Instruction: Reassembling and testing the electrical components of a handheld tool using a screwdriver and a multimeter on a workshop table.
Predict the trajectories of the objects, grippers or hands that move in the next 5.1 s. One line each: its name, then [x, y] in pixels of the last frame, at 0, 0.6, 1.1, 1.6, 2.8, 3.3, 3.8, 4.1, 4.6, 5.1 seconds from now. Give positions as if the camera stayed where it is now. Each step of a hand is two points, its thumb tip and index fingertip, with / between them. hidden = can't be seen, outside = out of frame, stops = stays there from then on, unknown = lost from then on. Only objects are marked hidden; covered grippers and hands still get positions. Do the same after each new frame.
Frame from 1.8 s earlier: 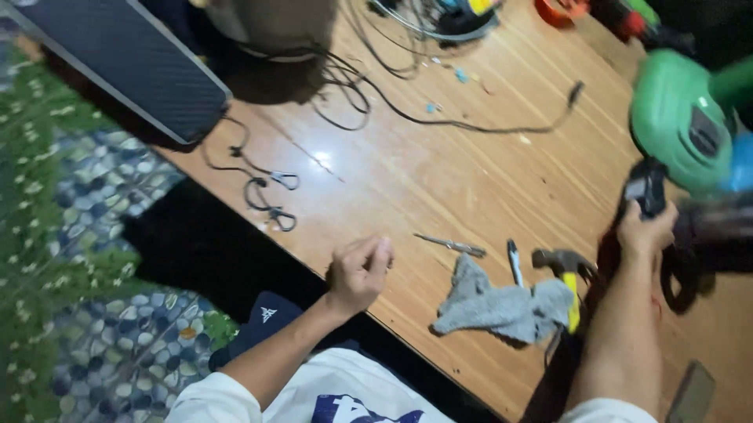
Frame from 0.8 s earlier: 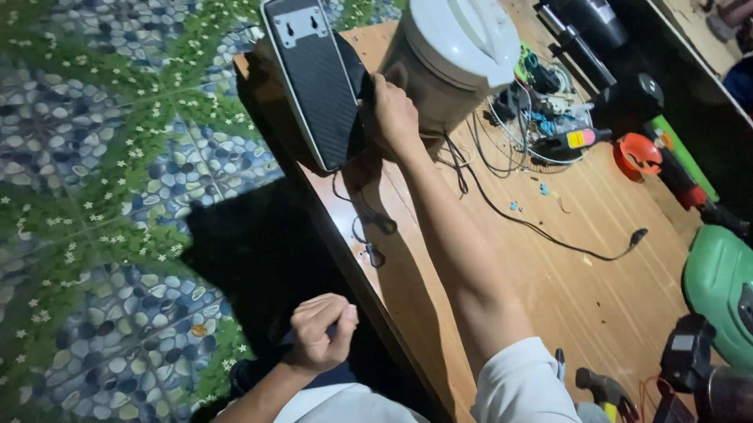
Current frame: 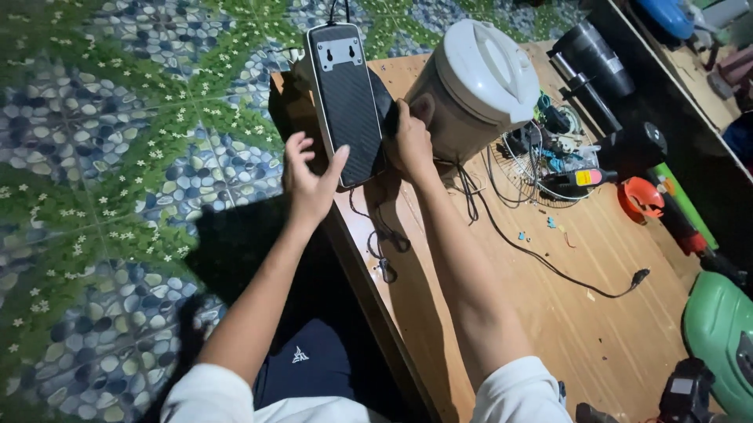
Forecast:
long black housing with yellow ring: [385, 108] [388, 138] [413, 154] [504, 179] outside outside outside outside [680, 370] [491, 281]
black power cord with plug: [506, 182] [506, 182] [506, 182] [467, 215] [653, 265] [547, 241] [553, 383] [607, 420] [547, 361] [547, 361]
left hand: [348, 151]/[303, 136] [339, 126]/[317, 134] [339, 129]/[318, 137] [343, 130]/[313, 132] [439, 199]/[419, 155] [521, 314]/[535, 279] [569, 263]/[552, 260] [706, 334]/[697, 327] [610, 304]/[597, 316] [483, 239]/[509, 279]
right hand: [389, 134]/[399, 102] [391, 170]/[421, 149] [421, 190]/[440, 167] [506, 241]/[548, 221] outside unknown

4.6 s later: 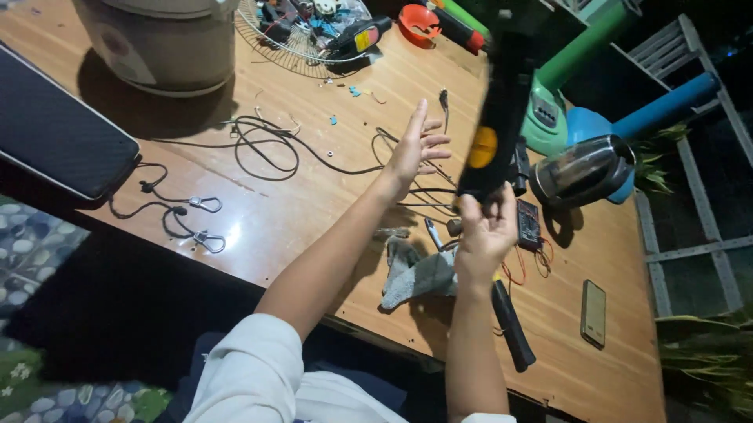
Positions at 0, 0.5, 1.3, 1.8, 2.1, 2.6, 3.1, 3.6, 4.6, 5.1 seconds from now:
long black housing with yellow ring: [497, 118] [314, 162] [345, 251] [335, 252] [330, 253] [328, 239] [318, 245] stops
clear-handled tester screwdriver: [393, 233] [393, 233] [391, 255] [422, 237] [432, 259] [384, 297] [368, 303] [366, 318] [362, 308] [364, 300]
left hand: [426, 103]/[438, 119] [269, 130]/[331, 147] [315, 212]/[348, 235] [303, 216]/[340, 241] [300, 216]/[336, 241] [293, 220]/[336, 223] [284, 228]/[330, 226] [287, 228]/[330, 229] [285, 228]/[320, 228] [276, 222]/[320, 227]
right hand: [466, 199]/[497, 176] [364, 252]/[388, 207] [385, 255]/[385, 250] [417, 246]/[416, 238] [423, 264]/[419, 245] [382, 304]/[386, 292] [371, 305]/[380, 309] [361, 320]/[375, 325] [357, 312]/[366, 304] [355, 301]/[369, 297]

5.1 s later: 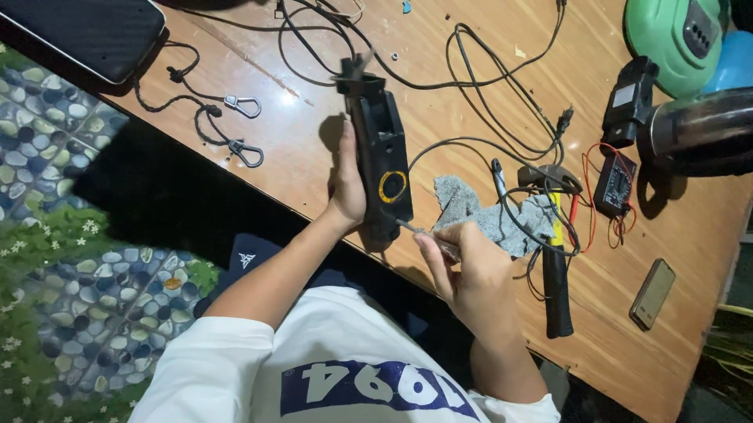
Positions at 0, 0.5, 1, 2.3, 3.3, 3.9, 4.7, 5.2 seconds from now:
clear-handled tester screwdriver: [431, 237] [451, 232] [456, 222] [453, 217] [450, 221] [501, 143] [425, 34] [418, 30]
left hand: [341, 117]/[389, 134] [367, 113]/[396, 107] [361, 125]/[396, 125] [356, 124]/[389, 124] [354, 125]/[389, 125] [357, 100]/[380, 104] [358, 94]/[377, 100] [357, 112]/[382, 111]
right hand: [421, 236]/[438, 237] [446, 231]/[460, 234] [454, 228]/[465, 224] [458, 223]/[460, 220] [452, 225]/[452, 218] [507, 109]/[507, 96] [404, 51]/[412, 44] [401, 50]/[405, 49]

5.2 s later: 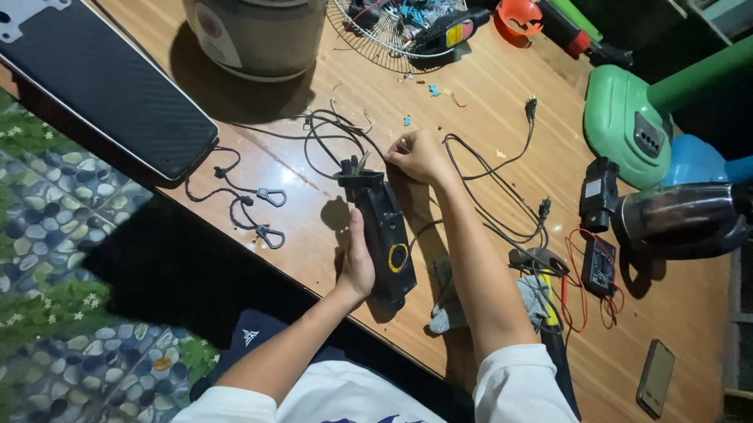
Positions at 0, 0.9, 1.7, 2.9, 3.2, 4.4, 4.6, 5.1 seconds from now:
clear-handled tester screwdriver: [402, 145] [405, 152] [474, 85] [427, 262] [472, 247] [427, 238] [426, 234] [414, 244]
small metal nut: hidden [392, 165] [450, 84] hidden hidden hidden hidden hidden
left hand: [356, 212]/[376, 208] [363, 192]/[372, 193] [360, 208]/[378, 210] [349, 216]/[384, 213] [335, 206]/[378, 220] [347, 211]/[385, 213] [356, 208]/[386, 208] [354, 221]/[389, 232]
right hand: [389, 159]/[393, 158] [398, 169]/[399, 163] [453, 82]/[451, 80] [386, 275]/[409, 244] [470, 236]/[449, 231] [423, 233]/[431, 230] [430, 234]/[436, 234] [456, 233]/[440, 260]

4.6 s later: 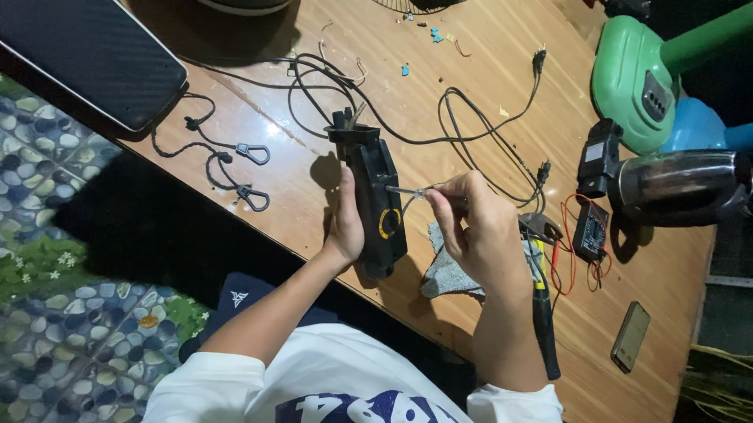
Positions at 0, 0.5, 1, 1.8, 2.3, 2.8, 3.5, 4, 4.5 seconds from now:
clear-handled tester screwdriver: [428, 194] [415, 205] [418, 196] [428, 198] [430, 195] [425, 197] [424, 194] stops
left hand: [351, 163]/[383, 165] [348, 178]/[386, 191] [350, 178]/[384, 188] [346, 166]/[392, 191] [352, 165]/[394, 187] [349, 167]/[392, 180] [352, 170]/[384, 189] [351, 169]/[382, 165] [347, 168]/[380, 186]
right hand: [433, 194]/[439, 194] [463, 193]/[443, 222] [488, 174]/[473, 213] [433, 198]/[440, 196] [426, 191]/[441, 193] [430, 204]/[432, 206] [483, 200]/[487, 225] [502, 167]/[481, 209] [502, 158]/[471, 209]

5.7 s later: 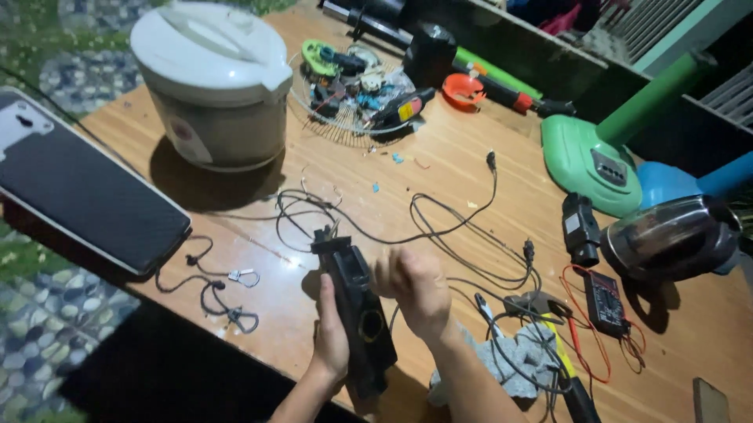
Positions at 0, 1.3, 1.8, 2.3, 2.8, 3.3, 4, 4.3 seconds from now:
clear-handled tester screwdriver: hidden [445, 258] [381, 282] [381, 283] [416, 272] [385, 278] [371, 276] [369, 272]
left hand: [322, 281]/[361, 284] [326, 282]/[373, 293] [324, 266]/[367, 282] [323, 267]/[371, 278] [307, 281]/[349, 290] stops
right hand: [406, 254]/[408, 289] [434, 256]/[433, 241] [354, 314]/[378, 293] [357, 313]/[376, 290] [415, 265]/[408, 255] [388, 278]/[387, 265] [374, 284]/[401, 253] [385, 280]/[379, 251]

